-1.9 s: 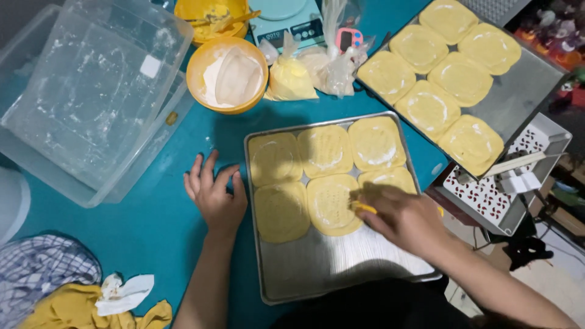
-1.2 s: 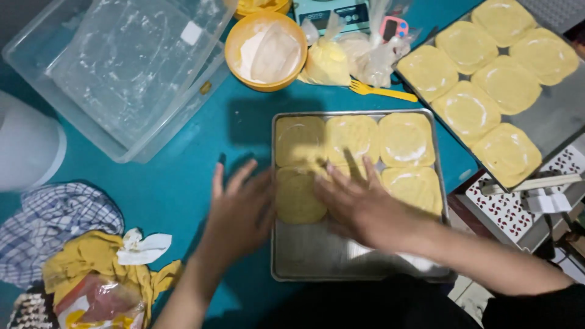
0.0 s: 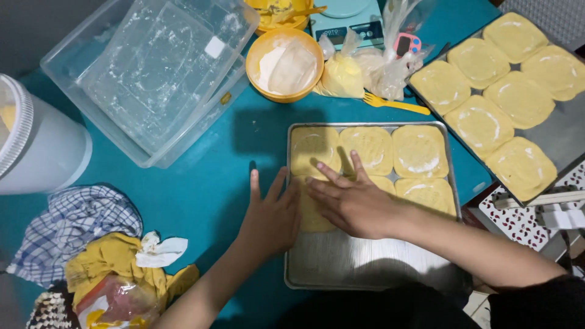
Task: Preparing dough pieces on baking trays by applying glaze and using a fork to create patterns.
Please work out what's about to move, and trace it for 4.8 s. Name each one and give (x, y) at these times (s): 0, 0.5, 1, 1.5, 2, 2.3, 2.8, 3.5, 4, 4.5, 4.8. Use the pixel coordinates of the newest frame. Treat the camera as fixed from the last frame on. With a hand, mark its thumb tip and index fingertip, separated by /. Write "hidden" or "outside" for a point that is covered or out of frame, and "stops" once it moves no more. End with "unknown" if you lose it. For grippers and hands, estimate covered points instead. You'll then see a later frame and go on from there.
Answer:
metal baking tray with six dough pieces: (373, 203) (373, 203) (373, 203) (366, 208) (323, 212) (323, 213) (323, 213) (317, 210) (316, 209) (299, 172) (294, 150)
left hand: (298, 215)/(295, 189) (295, 212)/(294, 191) (296, 210)/(295, 186) (276, 190)/(273, 174) (235, 227)/(222, 202) (284, 191)/(273, 164) (286, 174)/(283, 151) (204, 149)/(214, 146) (201, 150)/(213, 146) (195, 158)/(206, 152) (202, 152)/(212, 148)
right hand: (327, 215)/(309, 188) (349, 214)/(328, 188) (399, 215)/(383, 185) (435, 199)/(456, 171) (364, 175)/(377, 136) (308, 173)/(294, 150) (316, 168)/(293, 144) (363, 125)/(348, 119) (327, 147)/(316, 141) (341, 135)/(328, 126) (339, 135)/(330, 127)

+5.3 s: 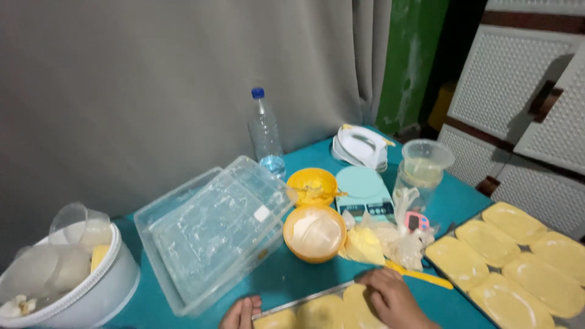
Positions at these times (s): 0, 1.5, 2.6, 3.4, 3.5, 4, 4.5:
metal baking tray with six dough pieces: (324, 313) outside stops
left hand: (247, 300)/(256, 299) (264, 290)/(268, 292) stops
right hand: (374, 293)/(363, 283) outside outside outside outside outside outside

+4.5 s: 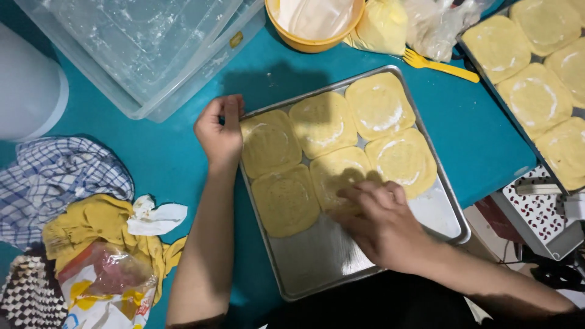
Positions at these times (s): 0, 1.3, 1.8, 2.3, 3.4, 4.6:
right hand: (349, 235)/(334, 218) (360, 233)/(346, 215) (337, 240)/(319, 221) (315, 252)/(293, 231) (346, 190)/(357, 149) (391, 240)/(397, 197)

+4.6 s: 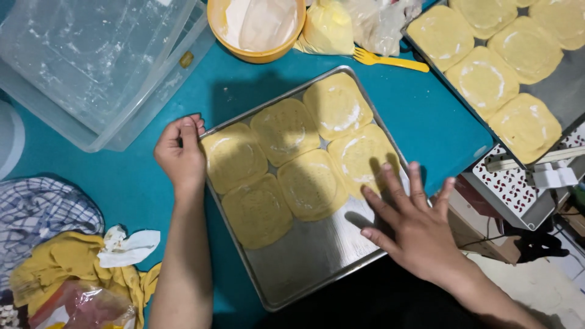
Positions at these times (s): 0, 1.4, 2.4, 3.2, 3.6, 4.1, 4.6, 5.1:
right hand: (365, 233)/(365, 190) (351, 167)/(358, 132) (358, 136)/(357, 131) (373, 289)/(352, 269) (363, 297)/(346, 283) unknown

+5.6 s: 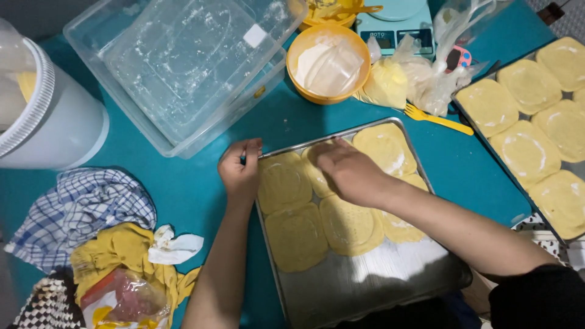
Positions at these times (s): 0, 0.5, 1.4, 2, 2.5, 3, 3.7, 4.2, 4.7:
right hand: (331, 172)/(319, 158) (329, 177)/(311, 163) (336, 170)/(324, 157) (359, 157)/(351, 145) (369, 169)/(356, 157) (365, 201)/(356, 191) (337, 200)/(321, 195) (328, 206)/(311, 195) (323, 198)/(305, 184)

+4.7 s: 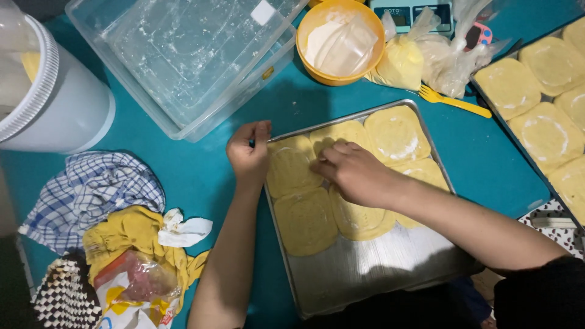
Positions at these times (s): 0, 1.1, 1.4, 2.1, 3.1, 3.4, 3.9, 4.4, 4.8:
right hand: (333, 182)/(315, 168) (319, 144)/(308, 138) (373, 135)/(363, 113) (380, 149)/(368, 120) (386, 180)/(380, 146) (371, 150)/(374, 113) (370, 148)/(367, 117) (376, 172)/(372, 136) (385, 179)/(381, 147)

